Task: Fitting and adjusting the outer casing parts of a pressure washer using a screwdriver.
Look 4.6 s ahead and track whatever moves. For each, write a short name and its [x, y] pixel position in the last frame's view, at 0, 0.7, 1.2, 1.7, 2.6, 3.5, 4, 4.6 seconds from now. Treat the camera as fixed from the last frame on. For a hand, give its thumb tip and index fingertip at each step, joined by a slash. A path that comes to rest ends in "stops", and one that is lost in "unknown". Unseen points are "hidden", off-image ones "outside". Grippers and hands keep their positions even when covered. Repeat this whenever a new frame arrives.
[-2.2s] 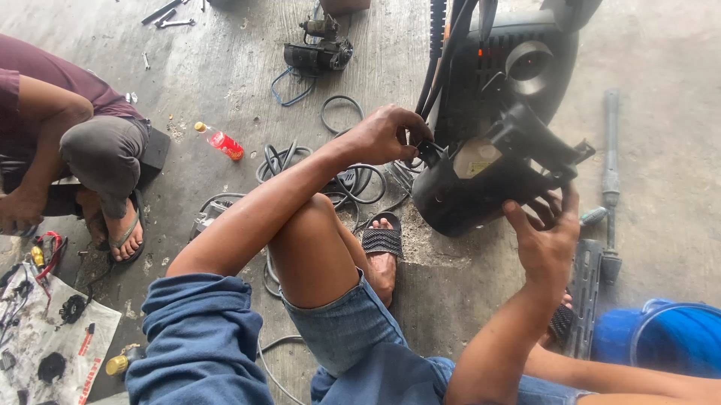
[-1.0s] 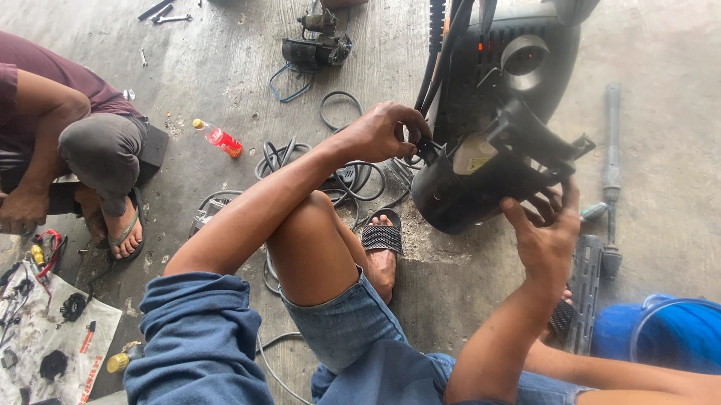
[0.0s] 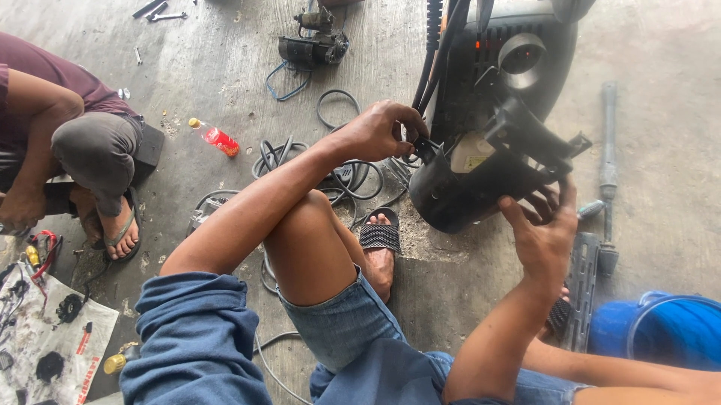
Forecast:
black cylindrical plastic casing: [493, 169] [492, 170] [492, 170] [492, 170] [490, 172] [352, 80] [89, 62] [89, 62]
left hand: [408, 150]/[425, 134] [409, 150]/[425, 136] [408, 149]/[425, 136] [409, 152]/[425, 137] [410, 147]/[425, 136] [324, 44]/[319, 23] [380, 146]/[398, 155] [418, 147]/[428, 144]
right hand: [494, 199]/[557, 164] [492, 198]/[553, 165] [493, 200]/[554, 166] [494, 200]/[554, 166] [492, 197]/[550, 166] [502, 200]/[525, 169] [507, 196]/[528, 167] [506, 198]/[524, 173]

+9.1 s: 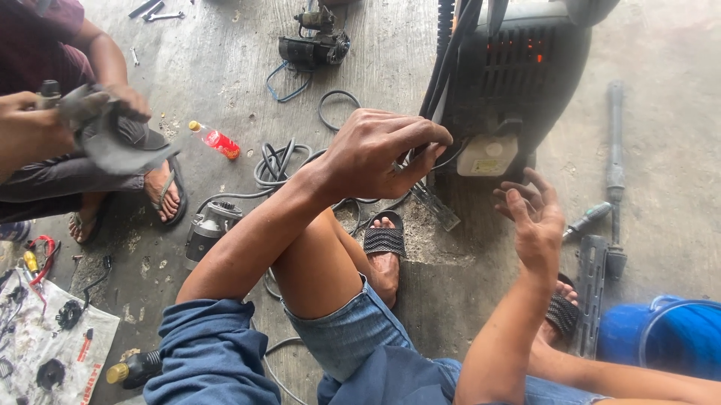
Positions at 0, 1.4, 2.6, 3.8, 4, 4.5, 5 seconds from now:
left hand: [434, 139]/[451, 142] [433, 139]/[449, 142] [434, 146]/[449, 147] [424, 209]/[425, 177] stops
right hand: [509, 188]/[528, 168] [509, 188]/[528, 168] [499, 193]/[517, 173] [488, 195]/[502, 180] [487, 193]/[502, 178] [486, 191]/[503, 176] [474, 205]/[477, 204]

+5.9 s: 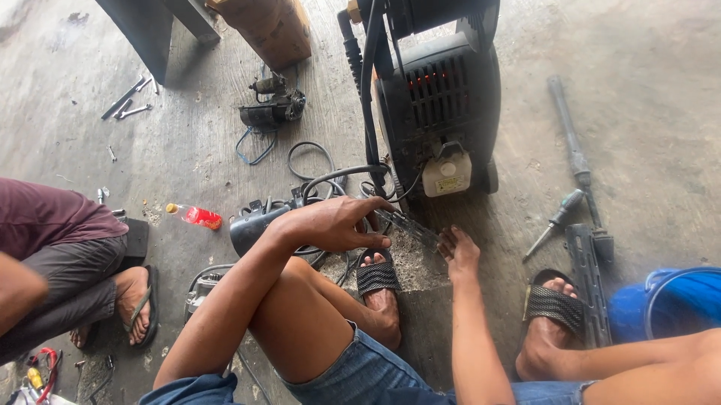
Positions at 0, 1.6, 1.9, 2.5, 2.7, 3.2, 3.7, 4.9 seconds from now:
screwdriver with dark green handle: [555, 222] [566, 219] [568, 222] [550, 197] [545, 161] [406, 243] [418, 215] [421, 167]
left hand: [389, 245]/[386, 213] [389, 254]/[394, 221] [397, 245]/[402, 212] [398, 244]/[402, 216] [418, 219]/[421, 194] [439, 221]/[442, 202] [445, 212]/[445, 194] [429, 157]/[422, 160]
right hand: [455, 229]/[452, 228] [533, 249]/[542, 241] [589, 292]/[591, 276] [525, 210]/[532, 208] [484, 198]/[499, 189] [452, 199]/[454, 191] [472, 206]/[457, 202] [453, 190]/[420, 191]

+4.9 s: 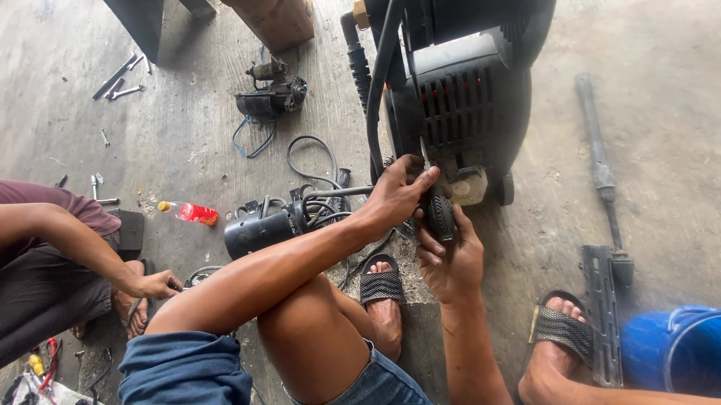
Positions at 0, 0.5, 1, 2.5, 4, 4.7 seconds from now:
screwdriver with dark green handle: [433, 191] [425, 181] [461, 196] [421, 173] [416, 163] [429, 167]
left hand: [440, 168]/[431, 166] [361, 159]/[359, 174] [388, 90]/[377, 42] [392, 89]/[383, 70] [398, 99]/[377, 51] [387, 101]/[380, 77]
right hand: [463, 203]/[428, 202] [423, 213]/[429, 191] [467, 242]/[471, 204] [434, 203]/[417, 176] [440, 179]/[415, 165] [456, 194]/[434, 157]

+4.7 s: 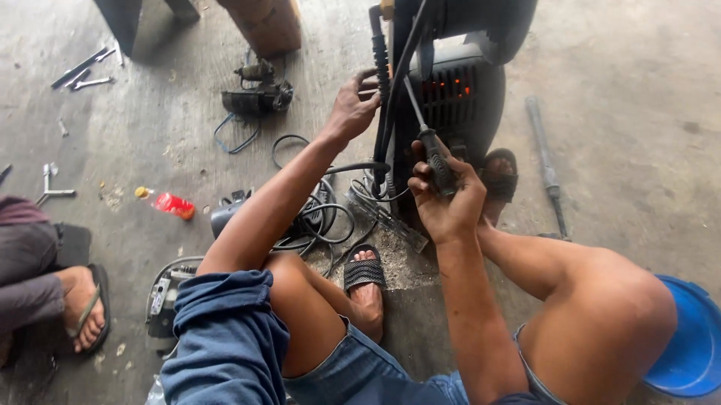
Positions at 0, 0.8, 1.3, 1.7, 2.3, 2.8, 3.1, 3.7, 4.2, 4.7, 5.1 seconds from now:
black pressure washer: [447, 98] [447, 98] [447, 98] [447, 98] [456, 100] [455, 95] [457, 96] [462, 92] stops
left hand: [387, 91]/[379, 73] [433, 113]/[417, 122] [430, 133]/[424, 141] [379, 102]/[381, 109] [414, 95]/[409, 107] [416, 92]/[412, 101] [418, 91]/[413, 98] [418, 86]/[413, 99] [415, 86]/[414, 99] stops
right hand: [451, 158]/[431, 132] [454, 161]/[436, 136] [453, 157]/[425, 157] [431, 161]/[434, 150] [422, 159]/[432, 146] [434, 148]/[436, 167] [431, 165]/[444, 140] [455, 159]/[438, 151] [449, 164]/[450, 155] [430, 169]/[441, 146] [421, 171]/[440, 145]

